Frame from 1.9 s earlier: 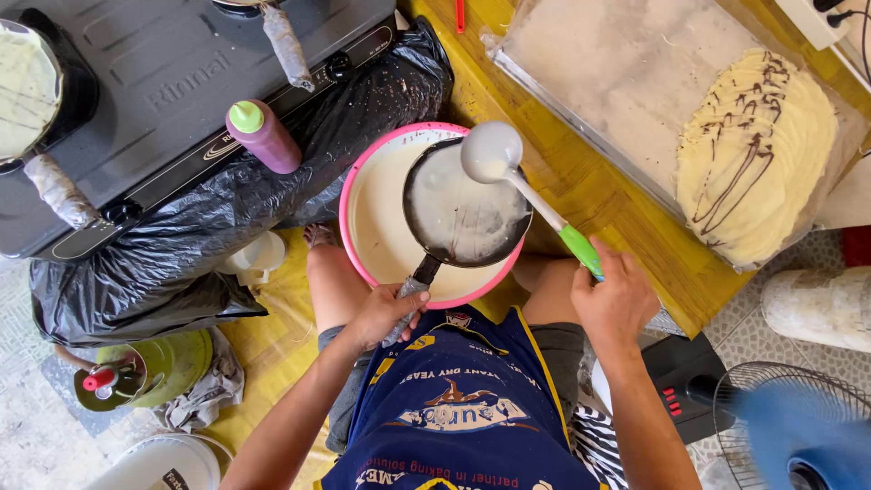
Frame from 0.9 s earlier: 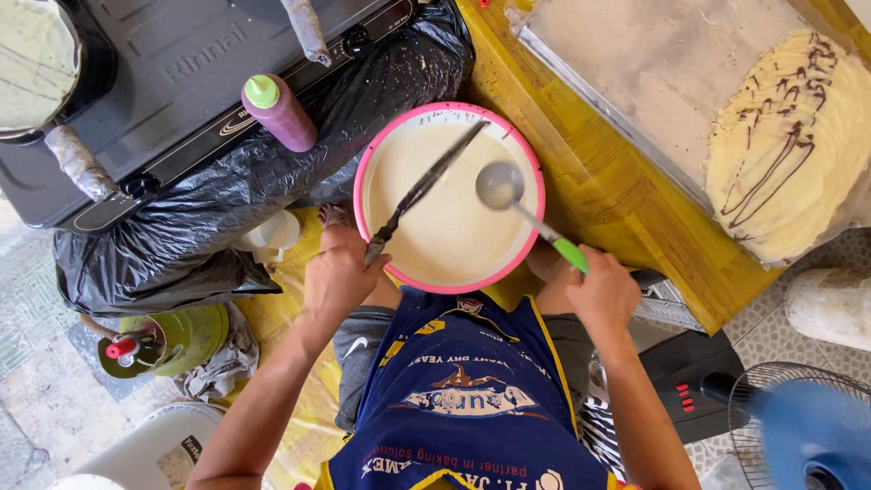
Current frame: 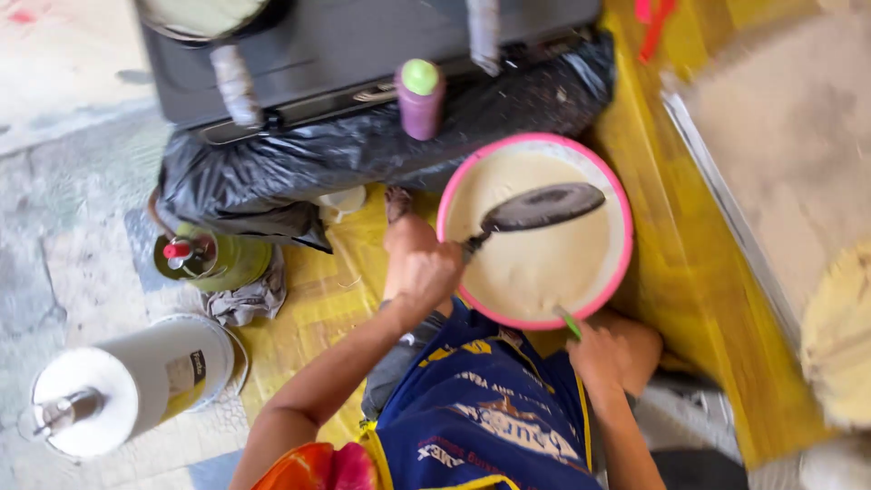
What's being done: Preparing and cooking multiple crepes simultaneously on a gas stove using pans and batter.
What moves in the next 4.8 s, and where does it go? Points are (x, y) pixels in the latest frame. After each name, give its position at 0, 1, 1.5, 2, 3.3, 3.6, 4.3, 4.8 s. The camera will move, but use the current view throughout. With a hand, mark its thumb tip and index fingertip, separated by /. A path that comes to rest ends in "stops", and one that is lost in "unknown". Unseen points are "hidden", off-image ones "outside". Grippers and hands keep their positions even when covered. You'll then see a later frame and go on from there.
black crepe pan with wrapped handle: (542, 208) outside outside hidden (231, 1) stops
black crepe pan with wrapped handle: (204, 14) outside (671, 191) outside hidden (194, 186) (582, 272) (571, 230)
purple squeeze bottle with green cap: (419, 99) (419, 99) (419, 99) (419, 99) (419, 99) (419, 94) (647, 300) (667, 306)
thin crepe with chocolate stripes: (204, 11) (533, 137) (672, 191) outside (870, 353) stops
left hand: (445, 254)/(442, 253) (305, 112)/(313, 136) (233, 44)/(256, 73) (376, 187)/(361, 175) unknown
right hand: (573, 341)/(570, 324) (387, 17)/(353, 16) (668, 369)/(628, 319) (785, 457)/(802, 440) (437, 153)/(488, 111) (392, 120)/(436, 80) (615, 313)/(654, 275) (627, 296)/(678, 268)

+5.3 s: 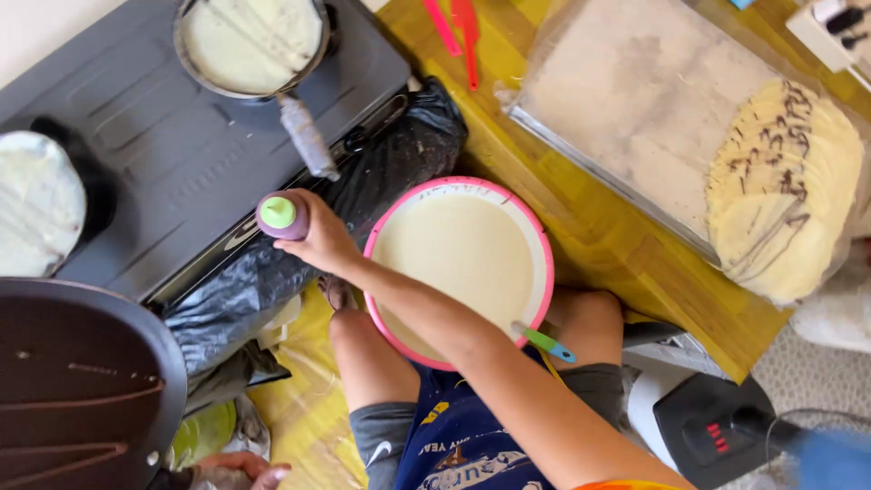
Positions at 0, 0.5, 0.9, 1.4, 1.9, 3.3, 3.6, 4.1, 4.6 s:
black crepe pan with wrapped handle: (75, 388) (492, 68) (813, 114) outside outside (312, 185) (394, 271) (416, 262) (441, 247)
ladle with green handle: (536, 339) (536, 339) (536, 339) (536, 339) (536, 339) (536, 339) (521, 323) (555, 272) (524, 284)
thin crepe with chocolate stripes: (765, 242) (766, 225) (744, 236) (760, 237) (802, 247) (764, 227) stops
left hand: (284, 429)/(266, 435) (532, 278)/(514, 273) (743, 215)/(723, 182) (765, 208)/(768, 189) (797, 224)/(796, 210) (462, 347)/(450, 347) (422, 395)/(403, 408) (395, 361)/(370, 368) (420, 322)/(413, 339)
right hand: (276, 248)/(290, 190) (736, 224)/(738, 217) (778, 212)/(790, 203) (780, 218)/(795, 209) (842, 253)/(858, 240) (670, 276)/(657, 257) (523, 327)/(531, 317) (606, 282)/(614, 280) (596, 316)/(585, 285)

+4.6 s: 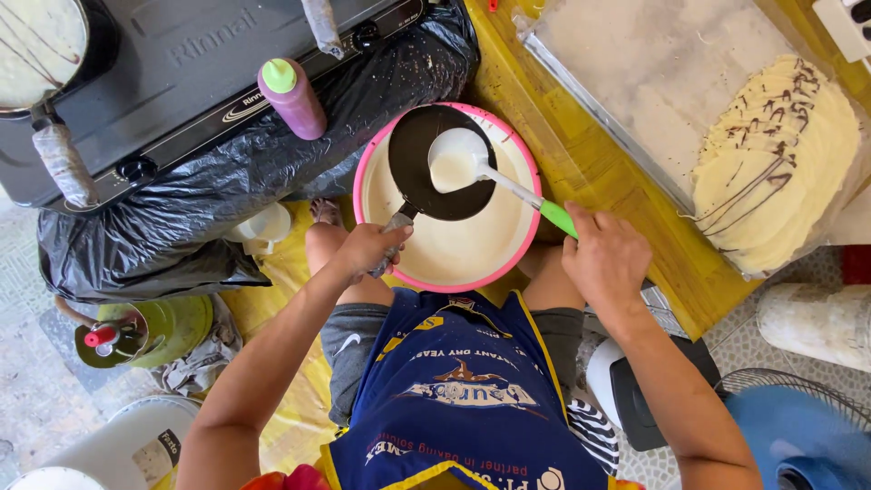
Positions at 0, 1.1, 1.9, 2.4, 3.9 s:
black crepe pan with wrapped handle: (441, 162) (478, 167) (507, 175) (464, 170) outside
ladle with green handle: (514, 188) (526, 169) (572, 169) (516, 254) (524, 272)
left hand: (409, 231)/(400, 248) (450, 224)/(443, 248) (449, 270)/(438, 279) (386, 257)/(359, 256) (364, 15)/(370, 41)
right hand: (576, 240)/(571, 207) (579, 231)/(578, 198) (613, 243)/(627, 215) (550, 286)/(544, 270) outside

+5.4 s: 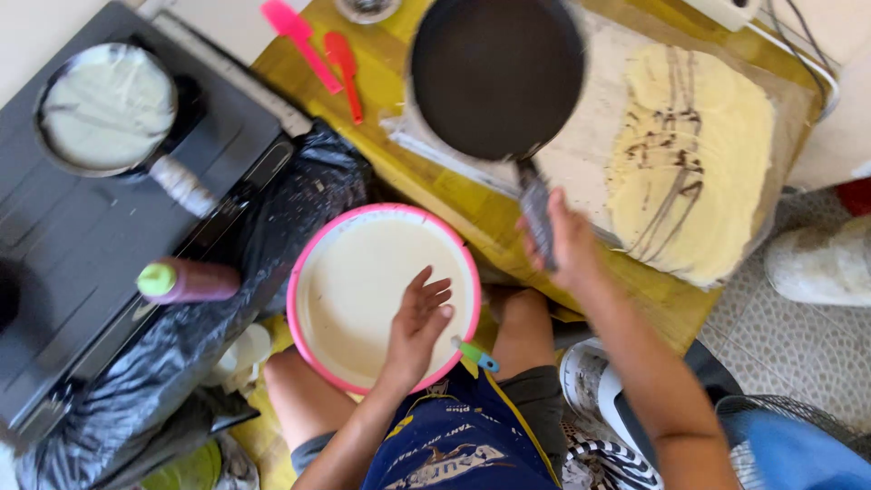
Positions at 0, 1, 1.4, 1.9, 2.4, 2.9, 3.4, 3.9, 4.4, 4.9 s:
black crepe pan with wrapped handle: (497, 75) (251, 339) (412, 321) (367, 314) outside (311, 335) (342, 297) (334, 293) (328, 287) (370, 294)
ladle with green handle: (471, 351) (471, 351) (471, 351) (471, 351) (471, 351) (465, 337) (463, 296) (395, 319) (364, 302) (390, 307)
purple squeeze bottle with green cap: (191, 280) (357, 336) (471, 356) (451, 323) (165, 302) (172, 305) stops
left hand: (452, 310)/(429, 270) (297, 446)/(299, 476) (407, 421)/(400, 446) (370, 423)/(371, 441) outside (327, 446)/(321, 469) (322, 391)/(299, 404) (322, 366)/(328, 388) (338, 385)/(361, 399) (354, 356)/(368, 380)
right hand: (558, 189)/(521, 224) (319, 366)/(347, 294) (446, 388)/(464, 332) (416, 328)/(452, 278) (174, 328)/(176, 272) (495, 332)/(496, 322) (521, 297)/(526, 290) (482, 337)/(460, 316) (467, 329)/(437, 311) (479, 343)/(457, 319)

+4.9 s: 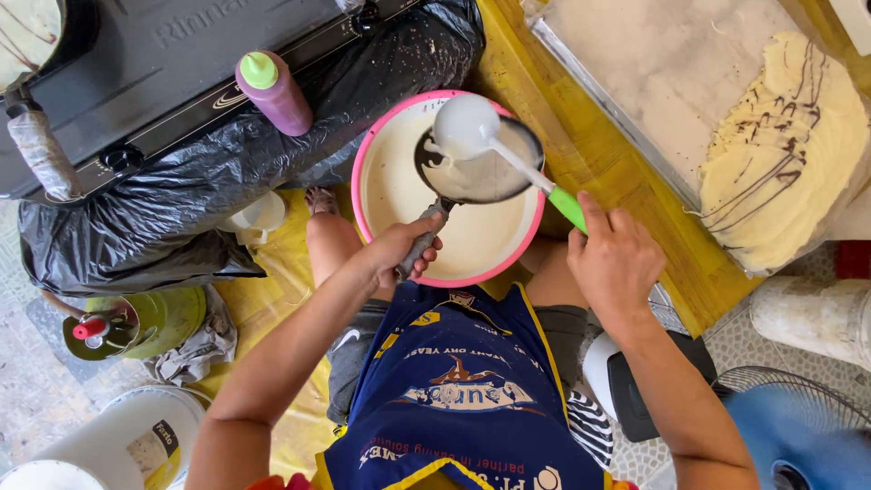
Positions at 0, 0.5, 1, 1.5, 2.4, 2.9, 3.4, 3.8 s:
black crepe pan with wrapped handle: (24, 38) (24, 38) (24, 38) (24, 38) (24, 38) (24, 38) outside outside
black crepe pan with wrapped handle: (479, 158) (500, 175) (526, 165) (476, 156) (452, 170) (453, 160) (418, 117) outside
ladle with green handle: (520, 165) (580, 166) (567, 160) (572, 184) (502, 261) (509, 264) (516, 268) (522, 271)
left hand: (439, 215)/(439, 245) (445, 263)/(439, 282) (478, 283)/(475, 295) (428, 242)/(409, 259) (383, 246)/(363, 249) (397, 249)/(388, 251) (332, 186)/(334, 207) (63, 101)/(102, 131)
right hand: (587, 229)/(583, 196) (619, 240)/(633, 209) (633, 238)/(631, 207) (620, 242)/(629, 216) (517, 280)/(511, 266) (360, 232)/(362, 224) outside (405, 73)/(352, 45)

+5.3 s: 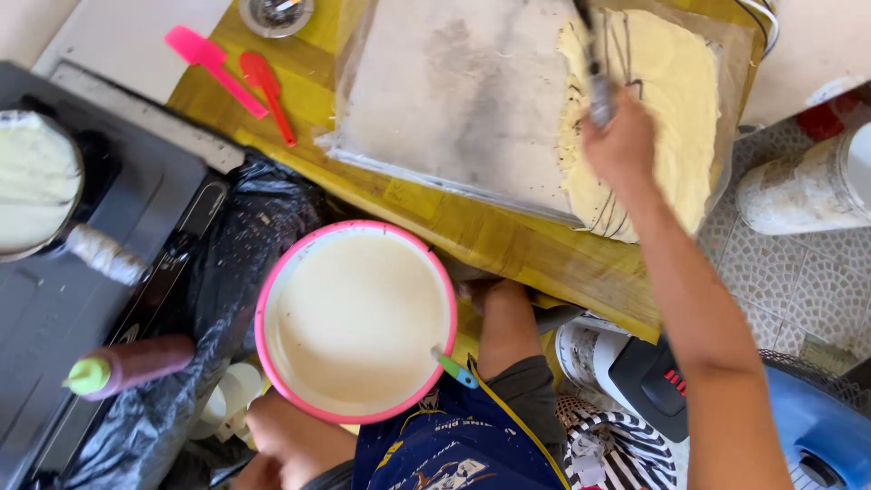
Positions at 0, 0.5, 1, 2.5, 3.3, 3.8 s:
black crepe pan with wrapped handle: (585, 20) outside (132, 476) outside (332, 332) (326, 318)
ladle with green handle: (453, 367) (453, 367) (453, 367) hidden (445, 296) (399, 338)
purple squeeze bottle with green cap: (131, 366) (131, 366) (178, 355) (151, 358) stops
left hand: (320, 460)/(314, 423) outside outside outside (335, 440)/(319, 453) (318, 411)/(321, 426)
right hand: (585, 121)/(596, 94) (228, 450)/(231, 439) (188, 382)/(179, 311) (179, 386)/(156, 317) (486, 307)/(488, 300) (480, 363)/(459, 335)

